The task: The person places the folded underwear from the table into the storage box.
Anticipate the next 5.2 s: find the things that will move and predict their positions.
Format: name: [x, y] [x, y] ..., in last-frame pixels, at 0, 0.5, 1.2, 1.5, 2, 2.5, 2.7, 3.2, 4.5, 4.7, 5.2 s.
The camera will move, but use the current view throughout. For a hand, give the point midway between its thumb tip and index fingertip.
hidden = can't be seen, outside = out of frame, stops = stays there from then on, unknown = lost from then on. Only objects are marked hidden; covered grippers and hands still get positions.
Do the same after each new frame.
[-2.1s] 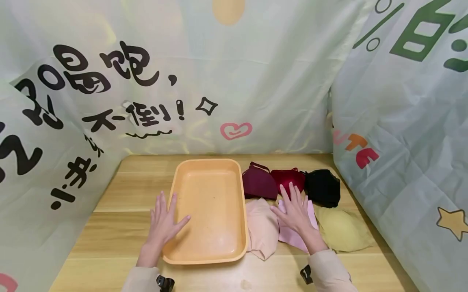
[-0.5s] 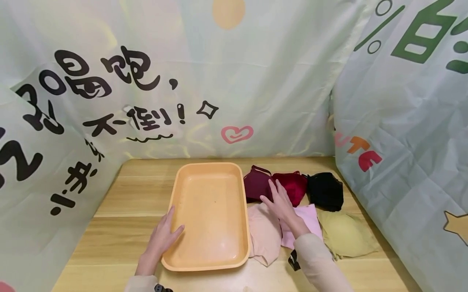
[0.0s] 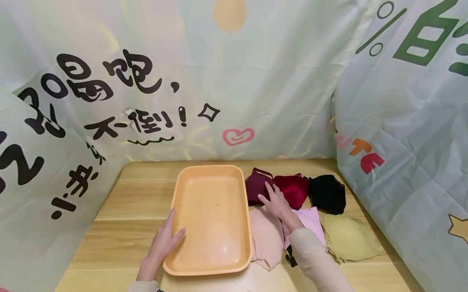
plum purple folded bra: [258, 187] [258, 187] [261, 194] [262, 194] [262, 195] [265, 194] [266, 194] [269, 192] [259, 182] [255, 184] [240, 189]
right hand: [267, 189] [268, 184] [267, 185] [268, 186] [272, 188] [276, 186] [278, 185] [284, 182] [278, 174] [273, 176] [257, 182]

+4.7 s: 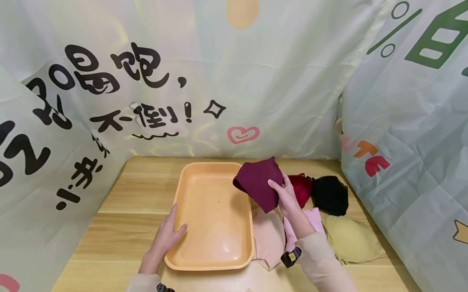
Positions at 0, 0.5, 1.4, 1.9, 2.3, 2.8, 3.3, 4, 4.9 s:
plum purple folded bra: [259, 182] [244, 187] [225, 195] [228, 193] [228, 192] [228, 192] [221, 196] stops
right hand: [277, 175] [261, 181] [241, 186] [245, 187] [242, 188] [239, 188] [239, 189] [240, 186] [251, 190]

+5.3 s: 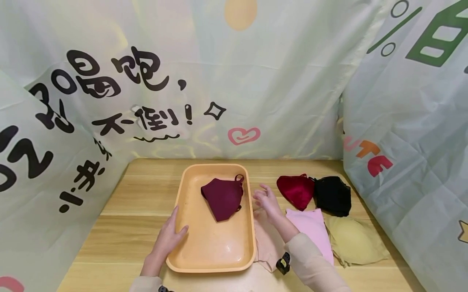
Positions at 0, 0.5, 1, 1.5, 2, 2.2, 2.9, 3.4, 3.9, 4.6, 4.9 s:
right hand: [262, 190] [279, 186] [289, 185] [297, 181] [306, 182] [307, 181] [305, 186] [306, 187] [303, 191] [309, 189] [309, 188]

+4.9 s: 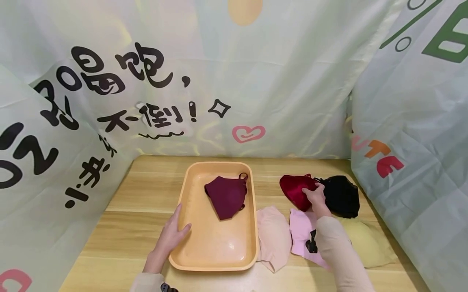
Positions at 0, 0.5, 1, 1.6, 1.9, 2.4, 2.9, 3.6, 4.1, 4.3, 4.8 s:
red velvet folded bra: [298, 190] [298, 191] [296, 190] [293, 191] [289, 186] [280, 182] [268, 178] [251, 183] [240, 188] [236, 188] [226, 188]
right hand: [315, 188] [315, 187] [316, 187] [310, 184] [307, 182] [299, 176] [287, 172] [267, 176] [254, 181] [249, 182] [240, 184]

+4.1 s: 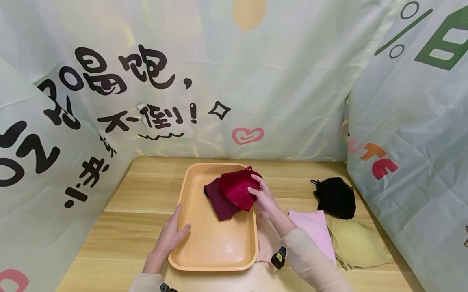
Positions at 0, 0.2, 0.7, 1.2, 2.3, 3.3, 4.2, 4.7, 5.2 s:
red velvet folded bra: [240, 188] [235, 189] [225, 189] [227, 191] stops
right hand: [253, 182] [249, 183] [239, 184] [239, 186] [239, 187] [248, 196] [268, 204] [277, 208] [278, 220]

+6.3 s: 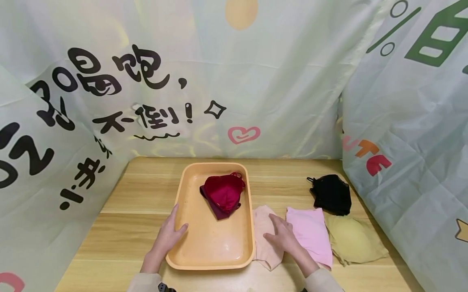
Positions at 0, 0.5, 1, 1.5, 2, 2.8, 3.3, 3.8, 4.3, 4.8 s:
pale peach folded bra: [267, 236] [267, 236] [267, 236] [267, 235] [268, 233] [270, 207] [248, 200] [229, 211] [215, 217] [222, 226]
right hand: [272, 225] [273, 226] [273, 221] [272, 223] [273, 224] [286, 200] [267, 193] [245, 202] [230, 211] [232, 222]

